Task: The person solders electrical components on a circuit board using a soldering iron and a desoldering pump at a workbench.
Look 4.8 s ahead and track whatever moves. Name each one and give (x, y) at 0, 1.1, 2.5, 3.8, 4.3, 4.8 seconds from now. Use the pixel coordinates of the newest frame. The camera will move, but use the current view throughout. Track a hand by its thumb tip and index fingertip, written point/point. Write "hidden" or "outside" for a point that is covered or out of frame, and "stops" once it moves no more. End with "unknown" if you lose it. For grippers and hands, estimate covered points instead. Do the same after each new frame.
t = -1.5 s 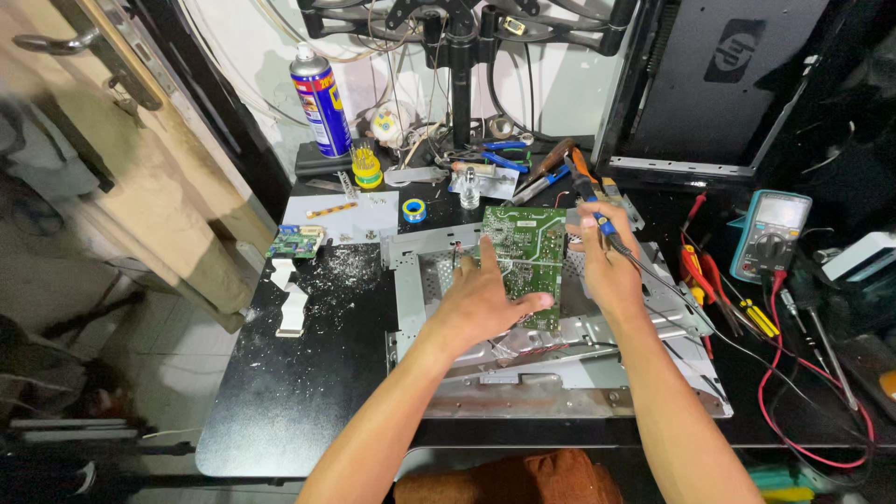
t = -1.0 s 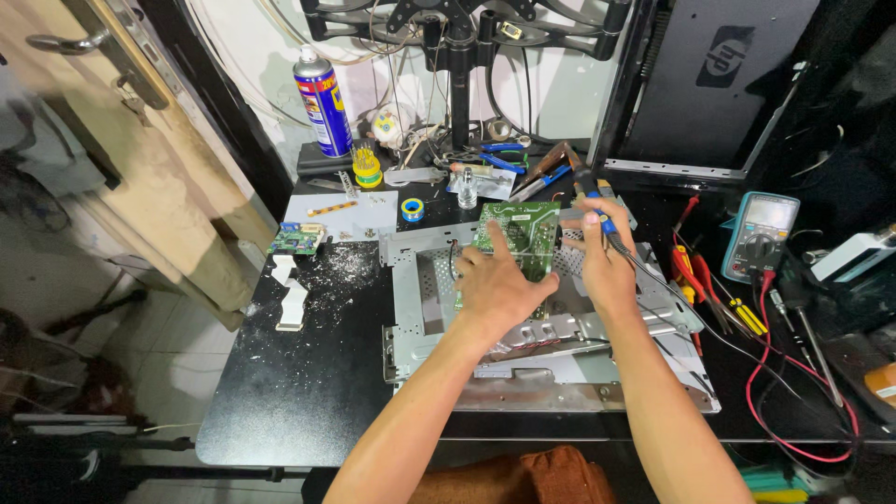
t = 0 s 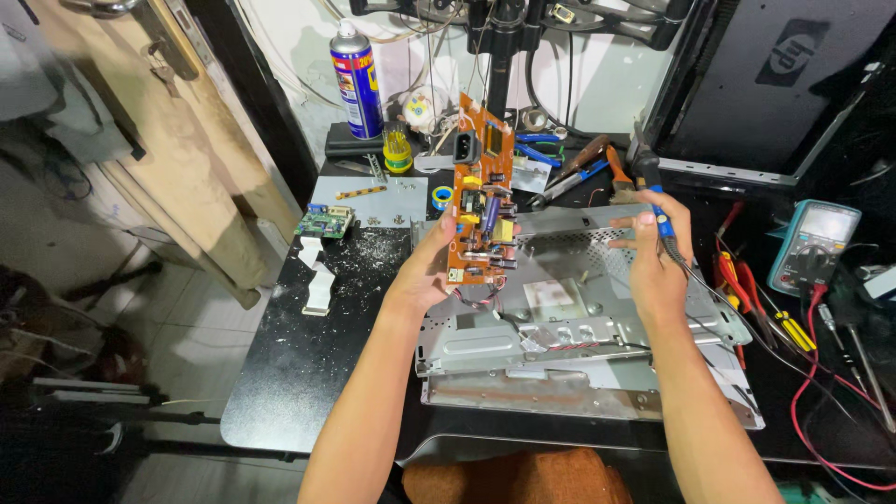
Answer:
green and orange circuit board: (483, 203) (490, 204) (510, 227) (554, 221) (505, 210) (554, 231)
left hand: (444, 219)/(494, 201) (450, 213)/(504, 205) (500, 247)/(490, 198) (534, 294)/(507, 197) (465, 220)/(500, 206) (540, 304)/(520, 204)
right hand: (645, 212)/(646, 192) (642, 212)/(645, 192) (620, 225)/(640, 192) (640, 217)/(656, 186) (644, 215)/(656, 188) (630, 227)/(656, 190)

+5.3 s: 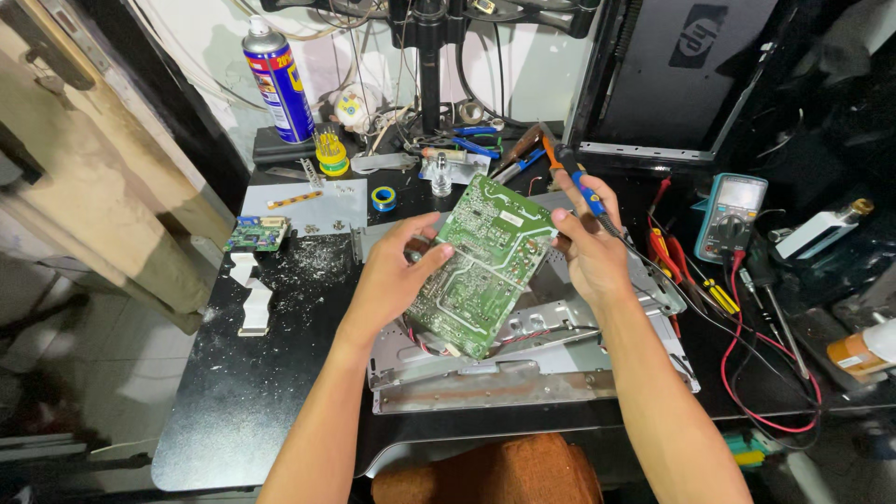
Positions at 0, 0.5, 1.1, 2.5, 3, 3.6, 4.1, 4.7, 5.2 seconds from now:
blue soldering iron: (588, 193) (590, 192) (584, 193) (619, 183) (611, 188) (567, 221) (564, 220) (565, 221) (567, 207)
left hand: (450, 252)/(439, 218) (446, 247)/(452, 231) (453, 270)/(453, 247) (511, 225)/(500, 240) (497, 220)/(496, 216) (439, 245)/(414, 208) (446, 249)/(422, 209) (417, 225)/(403, 204) (359, 226)/(355, 216)
right hand: (559, 216)/(584, 180) (565, 214)/(585, 179) (554, 216)/(577, 182) (649, 197)/(622, 182) (636, 197)/(615, 185) (545, 224)/(550, 208) (536, 230)/(544, 207) (540, 225)/(543, 208) (589, 205)/(571, 197)

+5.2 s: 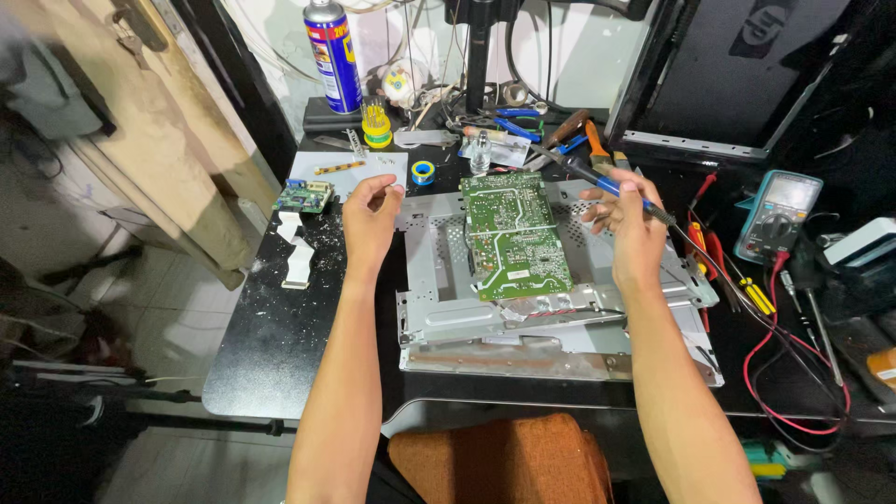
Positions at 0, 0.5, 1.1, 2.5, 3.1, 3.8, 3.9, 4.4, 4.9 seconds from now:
blue soldering iron: (605, 183) (605, 168) (617, 178) (623, 218) stops
blue and yellow solder wire spool: (423, 172) (423, 172) hidden (473, 264) (483, 269) (485, 273) (486, 273) (486, 272) (459, 264)
left hand: (398, 189)/(395, 180) (420, 186)/(419, 176) (434, 179)/(433, 160) (493, 268)/(492, 260) (502, 278)/(506, 269) (507, 279)/(510, 274) (507, 280)/(510, 275) (507, 278)/(510, 272) (478, 265)/(485, 258)
right hand: (628, 182)/(610, 174) (633, 176)/(620, 168) (625, 178)/(610, 171) (632, 205)/(660, 183) (625, 207)/(650, 184) (619, 208)/(640, 184) stops

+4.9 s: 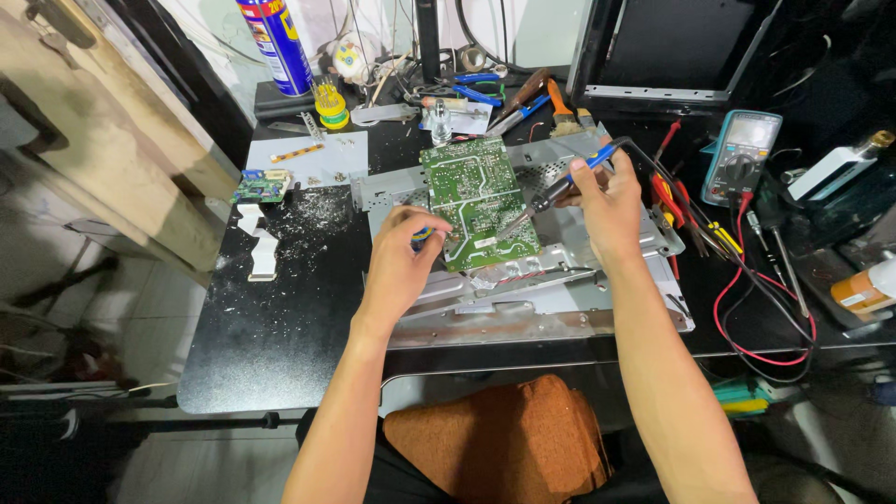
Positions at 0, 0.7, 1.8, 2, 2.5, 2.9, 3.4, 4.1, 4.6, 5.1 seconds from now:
blue soldering iron: (580, 172) (573, 173) (574, 173) (574, 172) (574, 173) (575, 172) (583, 163) (587, 162) (572, 140) (565, 152)
blue and yellow solder wire spool: (421, 237) (436, 242) (437, 246) (437, 244) (438, 244) (438, 245) (405, 181) (407, 206) (417, 207) (421, 210)
left hand: (441, 235)/(447, 228) (454, 249)/(453, 240) (459, 252)/(460, 244) (459, 251)/(458, 243) (458, 253)/(459, 243) (460, 253)/(460, 243) (429, 183)/(432, 176) (433, 204)/(445, 200) (442, 219)/(446, 201) (447, 220)/(450, 204)
right hand: (577, 162)/(596, 137) (568, 166)/(592, 136) (566, 169)/(590, 137) (570, 166)/(591, 137) (568, 168)/(591, 135) (568, 168)/(592, 137) (577, 161)/(596, 136) (597, 149)/(621, 126) (579, 126)/(619, 101) (571, 138)/(607, 107)

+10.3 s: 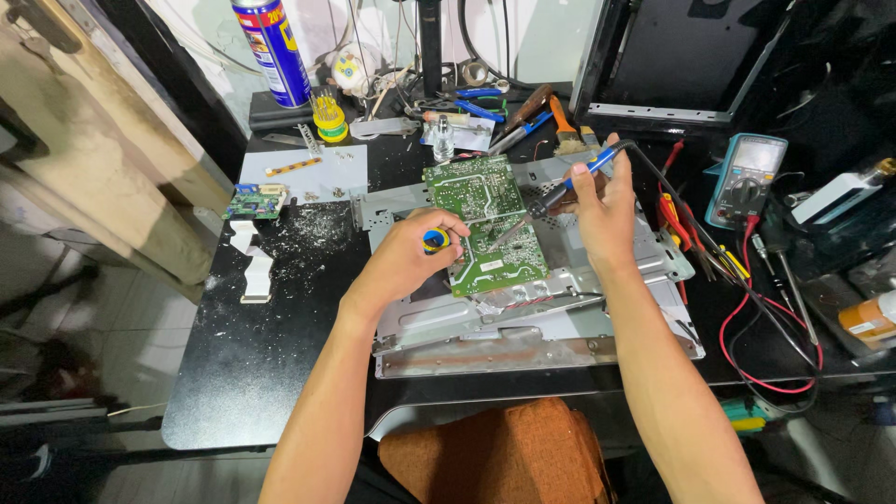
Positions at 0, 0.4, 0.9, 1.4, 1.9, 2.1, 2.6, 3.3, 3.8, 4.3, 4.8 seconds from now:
blue and yellow solder wire spool: (435, 239) (422, 222) (432, 229) (440, 232) (441, 231) (441, 230) (439, 228) (432, 199) (437, 217) stops
left hand: (460, 253)/(464, 235) (444, 222)/(448, 214) (455, 235)/(459, 224) (464, 241)/(466, 227) (463, 241)/(464, 228) (462, 239)/(465, 228) (462, 234)/(463, 223) (455, 206)/(461, 197) (460, 227)/(465, 215) stops
right hand: (578, 167)/(613, 135) (585, 166)/(620, 137) (585, 166)/(619, 135) (586, 167)/(619, 135) (585, 166)/(618, 137) (585, 167)/(618, 136) (590, 166)/(623, 135) (591, 164)/(630, 134) (591, 164)/(631, 134) (586, 167)/(623, 135) (585, 167)/(623, 135)

